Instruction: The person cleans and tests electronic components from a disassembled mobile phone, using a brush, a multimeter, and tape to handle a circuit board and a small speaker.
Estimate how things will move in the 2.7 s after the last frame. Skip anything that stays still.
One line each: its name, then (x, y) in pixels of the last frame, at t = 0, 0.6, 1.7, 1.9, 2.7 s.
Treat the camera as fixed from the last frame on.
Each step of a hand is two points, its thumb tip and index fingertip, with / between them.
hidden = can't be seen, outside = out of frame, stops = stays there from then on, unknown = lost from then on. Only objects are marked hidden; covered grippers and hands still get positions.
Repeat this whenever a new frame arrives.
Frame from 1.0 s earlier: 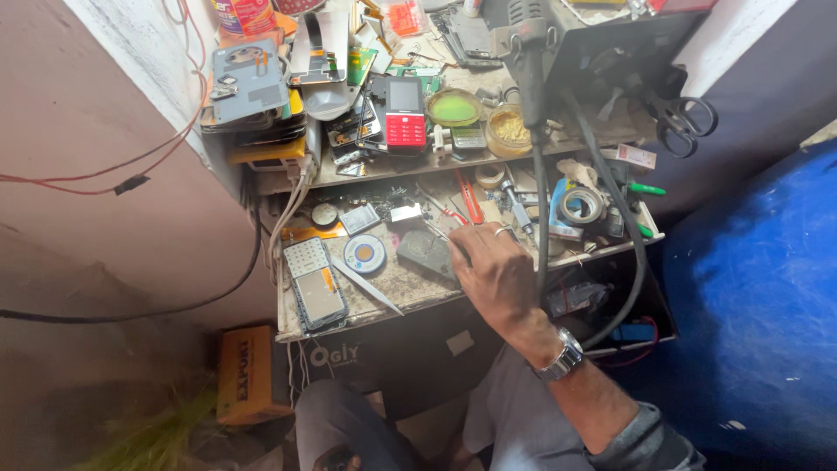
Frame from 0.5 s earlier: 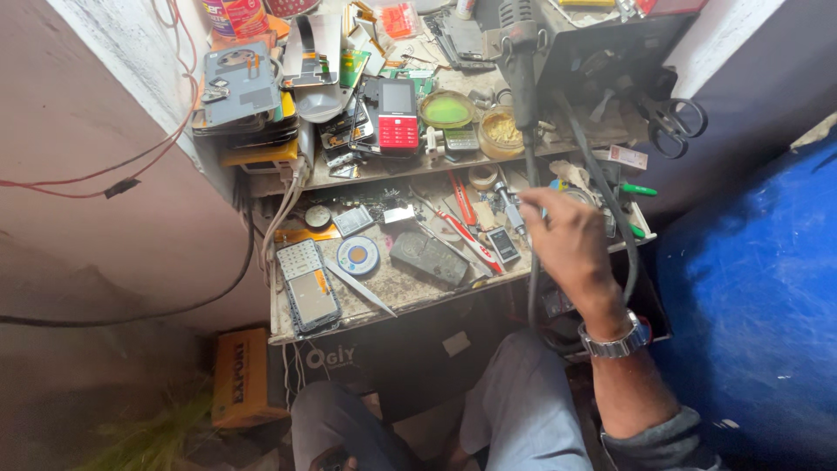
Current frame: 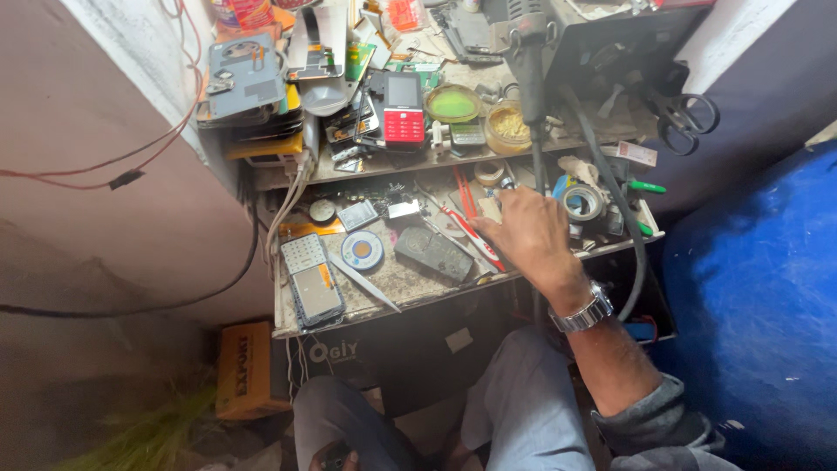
orange-red handled tool: (466, 198) (466, 198) (477, 181) (469, 185) (479, 178)
right hand: (474, 221)/(500, 207) (470, 213)/(470, 190) (488, 209)/(461, 191) (485, 210)/(461, 199) (486, 201)/(478, 194)

